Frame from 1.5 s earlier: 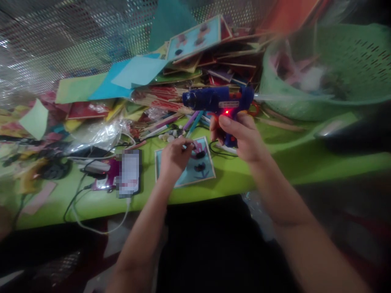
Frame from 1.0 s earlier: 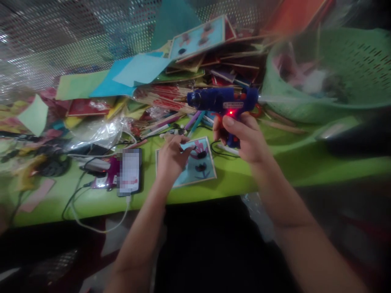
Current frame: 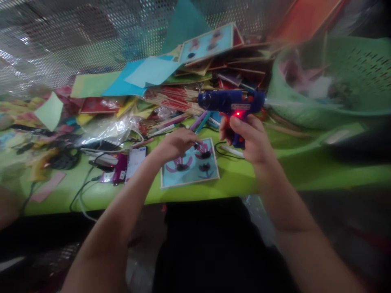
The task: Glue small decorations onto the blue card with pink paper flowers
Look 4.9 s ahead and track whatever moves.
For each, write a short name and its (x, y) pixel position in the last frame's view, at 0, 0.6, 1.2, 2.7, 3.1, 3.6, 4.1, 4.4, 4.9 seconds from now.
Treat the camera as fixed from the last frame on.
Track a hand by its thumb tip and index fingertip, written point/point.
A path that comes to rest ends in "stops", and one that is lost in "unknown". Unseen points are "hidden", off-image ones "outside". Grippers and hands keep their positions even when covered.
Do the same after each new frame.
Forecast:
left hand: (195, 142)/(202, 145) (192, 144)/(195, 145) (191, 147)/(195, 147) (193, 145)/(193, 142) (198, 146)/(197, 144) (202, 146)/(200, 145) (202, 145)/(202, 142) (203, 147)/(203, 144) (202, 149)/(203, 145)

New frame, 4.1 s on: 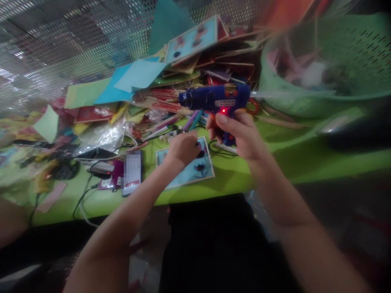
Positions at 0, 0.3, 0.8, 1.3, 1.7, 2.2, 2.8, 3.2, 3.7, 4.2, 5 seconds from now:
blue hot glue gun: (221, 99) (221, 99) (221, 99) (221, 99) (220, 99) (221, 99) (219, 99) (214, 102) (213, 105) (211, 106) (206, 110)
left hand: (196, 145)/(196, 142) (196, 147)/(196, 144) (196, 149)/(196, 144) (195, 148)/(199, 146) (195, 147)/(199, 147) (194, 147)/(197, 144) (198, 147)/(200, 149) (174, 135)/(178, 130) (170, 130)/(174, 126) (171, 128)/(176, 126) (164, 125)/(159, 116)
right hand: (215, 113)/(209, 129) (216, 113)/(209, 128) (217, 112)/(210, 126) (216, 112)/(209, 127) (218, 112)/(211, 126) (218, 112)/(212, 125) (216, 112)/(211, 126) (214, 112)/(206, 121) (212, 114)/(206, 123) (210, 117)/(206, 125) (205, 122)/(201, 124)

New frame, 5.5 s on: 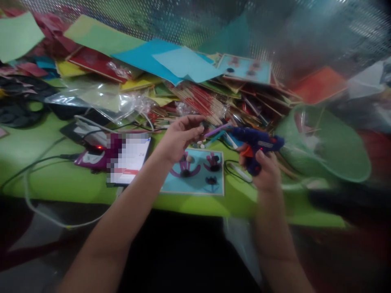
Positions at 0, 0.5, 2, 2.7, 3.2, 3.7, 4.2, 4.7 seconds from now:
blue hot glue gun: (257, 141) (253, 143) (247, 142) stops
small bead-like decoration: (202, 125) (203, 122) (211, 129) stops
left hand: (206, 130)/(203, 120) (206, 122)/(204, 126) (211, 131)/(210, 125) (214, 135)/(210, 127) (213, 136)/(210, 122) (214, 135)/(211, 127) stops
right hand: (256, 151)/(242, 149) (253, 153)/(241, 150) (244, 151)/(235, 153) (242, 152)/(234, 154) (242, 152)/(235, 156) (241, 151)/(235, 160) stops

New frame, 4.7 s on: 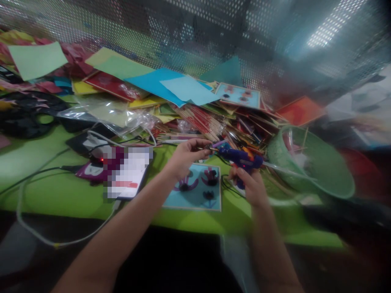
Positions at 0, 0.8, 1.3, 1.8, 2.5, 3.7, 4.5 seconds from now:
blue hot glue gun: (240, 158) (241, 158) (241, 158) (241, 158) (242, 159) (257, 157) (260, 158)
small bead-like decoration: (210, 147) (210, 148) (208, 145) (209, 147) (210, 147) (206, 166) hidden
left hand: (212, 151)/(210, 143) (212, 152)/(208, 147) (209, 146)/(206, 144) (210, 148)/(208, 145) (210, 148)/(209, 146) (206, 166)/(208, 167) (208, 171)/(207, 173)
right hand: (237, 168)/(231, 176) (237, 167)/(232, 175) (237, 167)/(232, 176) (237, 167)/(232, 177) (238, 167)/(233, 176) (254, 165)/(244, 171) (257, 165)/(245, 175)

